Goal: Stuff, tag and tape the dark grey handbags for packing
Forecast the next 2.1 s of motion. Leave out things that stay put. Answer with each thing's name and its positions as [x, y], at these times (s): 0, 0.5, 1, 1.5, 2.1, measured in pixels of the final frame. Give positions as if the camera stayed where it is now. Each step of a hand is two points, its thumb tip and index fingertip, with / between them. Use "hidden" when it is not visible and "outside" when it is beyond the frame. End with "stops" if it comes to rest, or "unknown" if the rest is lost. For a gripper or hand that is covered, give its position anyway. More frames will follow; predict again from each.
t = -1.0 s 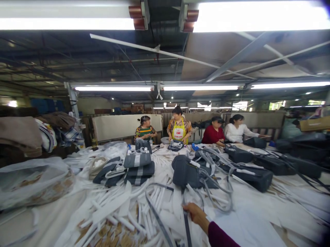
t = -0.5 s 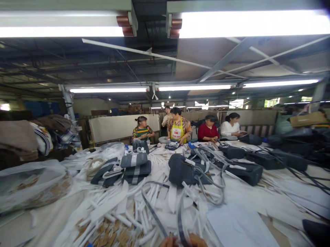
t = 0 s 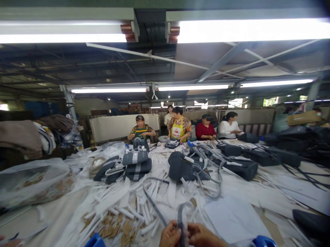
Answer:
dark grey handbag with long strap: [180, 228] outside outside outside outside
left hand: [181, 230]/[180, 228] [177, 219]/[174, 212] [171, 231]/[182, 238] outside [192, 227]/[190, 228]
right hand: [187, 242]/[180, 235] [180, 182]/[174, 176] [181, 198]/[170, 204] [189, 207]/[180, 205] outside

